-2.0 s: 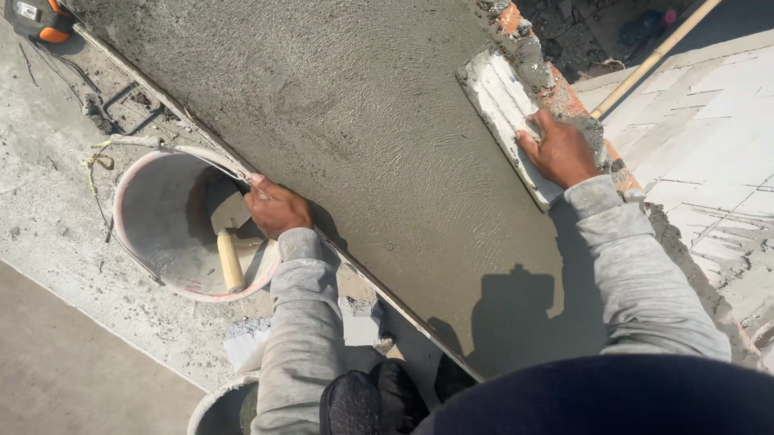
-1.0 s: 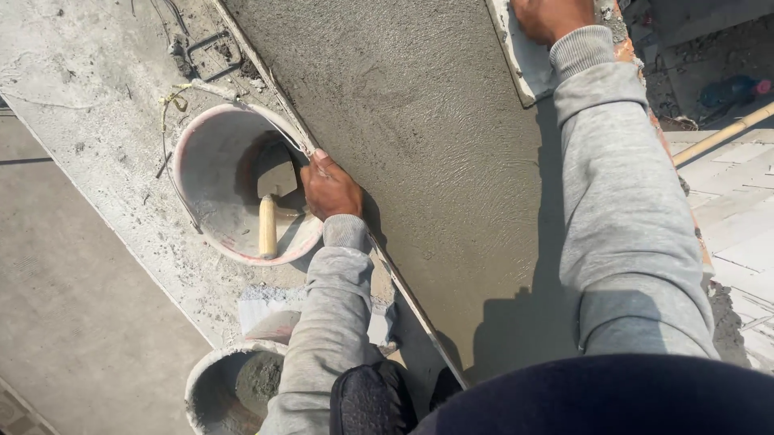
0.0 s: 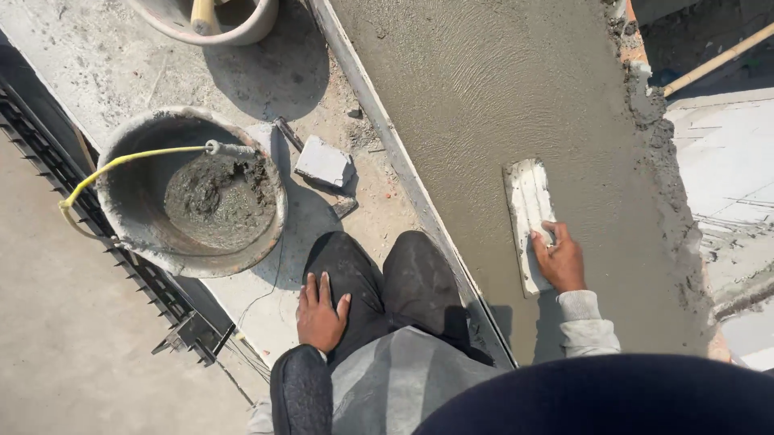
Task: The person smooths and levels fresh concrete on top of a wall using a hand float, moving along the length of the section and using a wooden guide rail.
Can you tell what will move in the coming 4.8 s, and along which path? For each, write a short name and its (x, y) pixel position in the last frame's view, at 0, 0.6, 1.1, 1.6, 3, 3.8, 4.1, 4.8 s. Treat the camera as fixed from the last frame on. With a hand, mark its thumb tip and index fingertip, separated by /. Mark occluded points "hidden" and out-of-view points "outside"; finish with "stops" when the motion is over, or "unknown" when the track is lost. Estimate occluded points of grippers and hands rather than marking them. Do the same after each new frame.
white rectangular hand float: (531, 226) (377, 30) (433, 151) (538, 285) (635, 379) (614, 360) (605, 402) (555, 360)
left hand: (349, 298)/(325, 275) (344, 287)/(317, 268) (345, 276)/(318, 258) (345, 280)/(318, 261) (332, 289)/(310, 272) (305, 295)/(285, 280) (338, 293)/(321, 276) (486, 314)/(490, 295)
right hand: (535, 235)/(546, 226) (379, 31)/(396, 21) (436, 171)/(453, 164) (540, 301)/(556, 295) (636, 382)/(640, 390) (624, 358)/(633, 369) (607, 402)/(613, 404) (547, 370)/(557, 371)

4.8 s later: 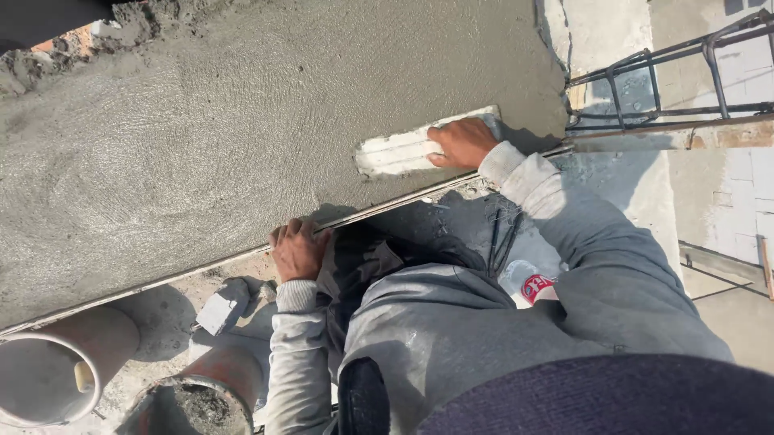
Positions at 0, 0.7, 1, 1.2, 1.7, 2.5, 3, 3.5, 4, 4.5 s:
white rectangular hand float: (423, 145) (307, 133) (326, 203) (353, 174) (453, 33) (185, 132) (201, 233) (344, 74) (299, 212) (393, 51)
left hand: (331, 233)/(313, 224) (325, 240)/(303, 233) (266, 251)/(214, 253) (249, 254)/(188, 264) (231, 268)/(173, 276) (188, 282)/(127, 298) (188, 284)/(123, 298) (194, 282)/(125, 295) (198, 277)/(165, 282) (201, 285)/(132, 296)
right hand: (432, 159)/(441, 143) (312, 134)/(324, 118) (334, 211)/(337, 190) (361, 181)/(368, 160) (448, 29)/(475, 24) (159, 116)/(186, 125) (210, 240)/(214, 217) (343, 80)/(362, 72) (309, 221)/(313, 201) (395, 63)/(416, 53)

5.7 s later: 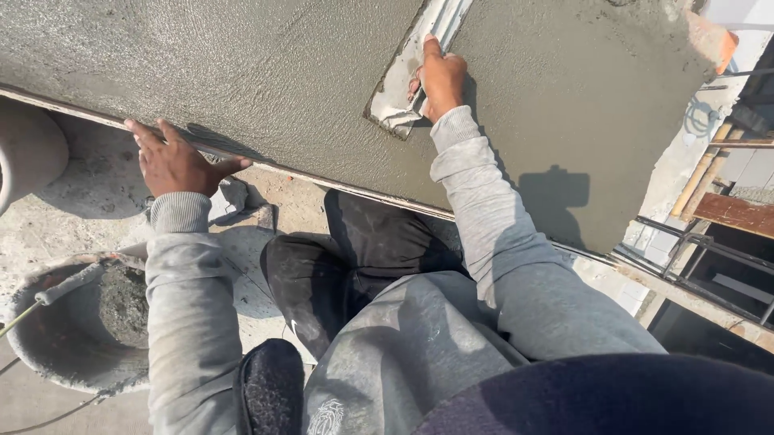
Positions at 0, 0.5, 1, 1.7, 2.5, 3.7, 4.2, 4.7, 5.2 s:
white rectangular hand float: (418, 58) (321, 23) (151, 30) outside (86, 115) (378, 87) outside (122, 29) outside
left hand: (247, 163)/(148, 116) (248, 168)/(147, 121) (250, 163)/(137, 124) (243, 162)/(126, 124) (150, 139)/(119, 122) (131, 116)/(123, 112) (124, 111)/(115, 114) stops
right hand: (430, 35)/(426, 61) outside/(326, 23) outside/(142, 1) outside (53, 96)/(94, 104) (393, 97)/(395, 69) outside (119, 32)/(120, 1) outside

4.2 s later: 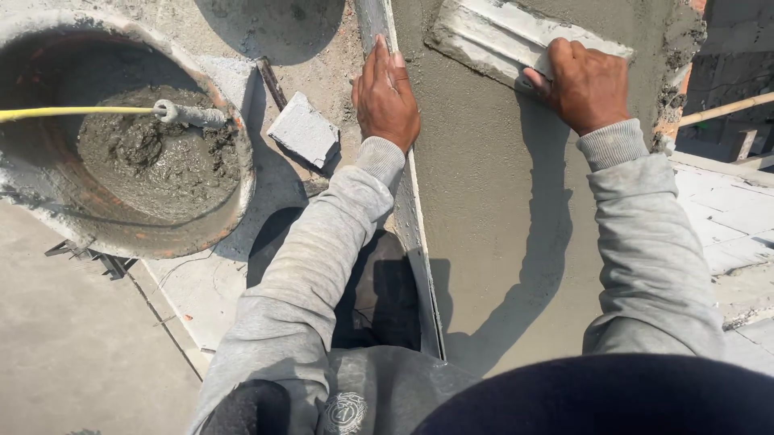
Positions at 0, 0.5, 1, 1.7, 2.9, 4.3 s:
white rectangular hand float: (526, 51) (479, 38) (528, 24) outside (493, 97) outside
left hand: (399, 61)/(377, 37) (402, 63)/(382, 38) (403, 63)/(384, 41) (400, 65)/(382, 41) (400, 65)/(380, 40) outside
right hand: (527, 73)/(565, 69) (477, 37)/(507, 34) (550, 6)/(550, 29) outside (493, 107)/(521, 97) outside

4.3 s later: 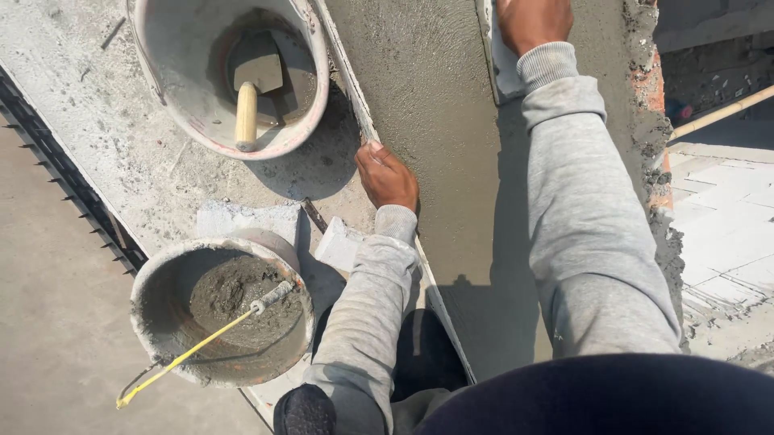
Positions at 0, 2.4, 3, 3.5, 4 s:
white rectangular hand float: (502, 42) outside (444, 10) hidden hidden
right hand: outside outside (443, 37)/(479, 27) unknown

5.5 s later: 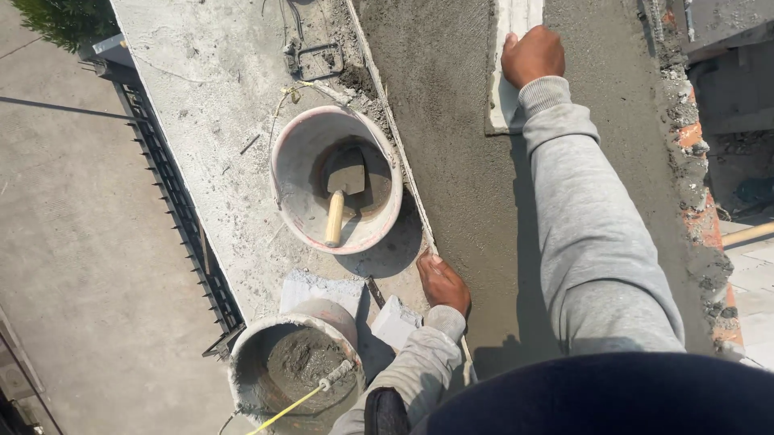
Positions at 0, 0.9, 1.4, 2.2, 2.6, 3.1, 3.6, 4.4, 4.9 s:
white rectangular hand float: (514, 54) (472, 59) (429, 76) (582, 76) (521, 158) (585, 307) outside outside outside
left hand: (436, 257)/(435, 254) (436, 255)/(434, 251) (436, 253)/(433, 248) (434, 255)/(432, 251) (433, 249)/(433, 247) (431, 295)/(431, 289) (490, 414)/(477, 392) (483, 397)/(475, 380) (492, 417)/(486, 416)
right hand: (502, 44)/(520, 54) (469, 49)/(488, 52) (432, 76)/(454, 73) (585, 43)/(609, 45) (522, 158)/(544, 160) (583, 316)/(600, 319) outside outside outside

